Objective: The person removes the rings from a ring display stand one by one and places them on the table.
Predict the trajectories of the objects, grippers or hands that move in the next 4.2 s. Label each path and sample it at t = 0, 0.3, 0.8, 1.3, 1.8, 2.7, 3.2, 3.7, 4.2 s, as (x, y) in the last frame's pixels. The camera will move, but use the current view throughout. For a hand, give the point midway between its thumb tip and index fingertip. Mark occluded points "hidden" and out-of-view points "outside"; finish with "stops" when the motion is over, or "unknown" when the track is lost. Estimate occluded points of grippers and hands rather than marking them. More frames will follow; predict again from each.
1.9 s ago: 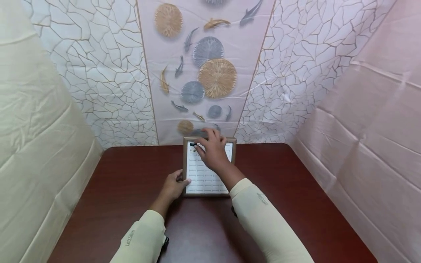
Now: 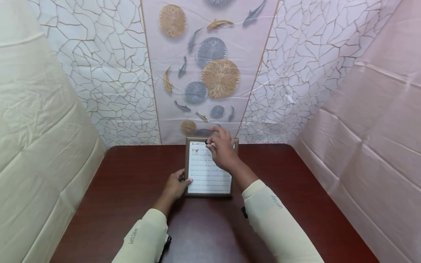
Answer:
black ring: (207, 142) (217, 145) (231, 152) (243, 156) (248, 162) (257, 189) (261, 193) (259, 198) (258, 197)
right hand: (212, 145) (221, 148) (235, 155) (246, 159) (252, 165) (262, 187) (267, 194) (264, 199) (262, 198)

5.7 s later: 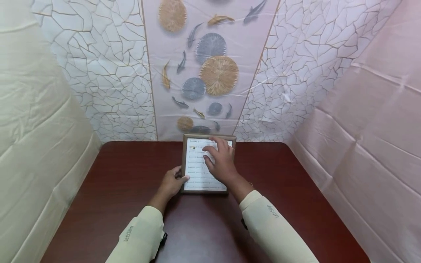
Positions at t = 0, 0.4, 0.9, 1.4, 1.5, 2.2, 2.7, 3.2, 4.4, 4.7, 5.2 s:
gold ring: (193, 148) (193, 148) (194, 148) (195, 148) (195, 148) (200, 149) (213, 155) (224, 163) (247, 189) (248, 194) (247, 199)
right hand: (208, 153) (200, 148) (197, 147) (198, 147) (198, 147) (203, 149) (216, 154) (228, 162) (253, 187) (253, 191) (252, 191)

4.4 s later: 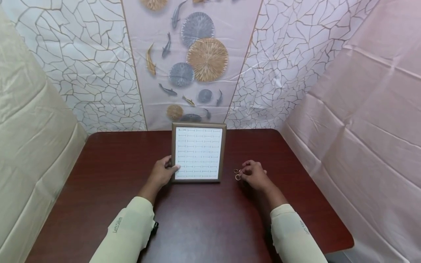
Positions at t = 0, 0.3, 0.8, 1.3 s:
gold ring: (238, 178) (239, 183) (238, 188) (238, 188)

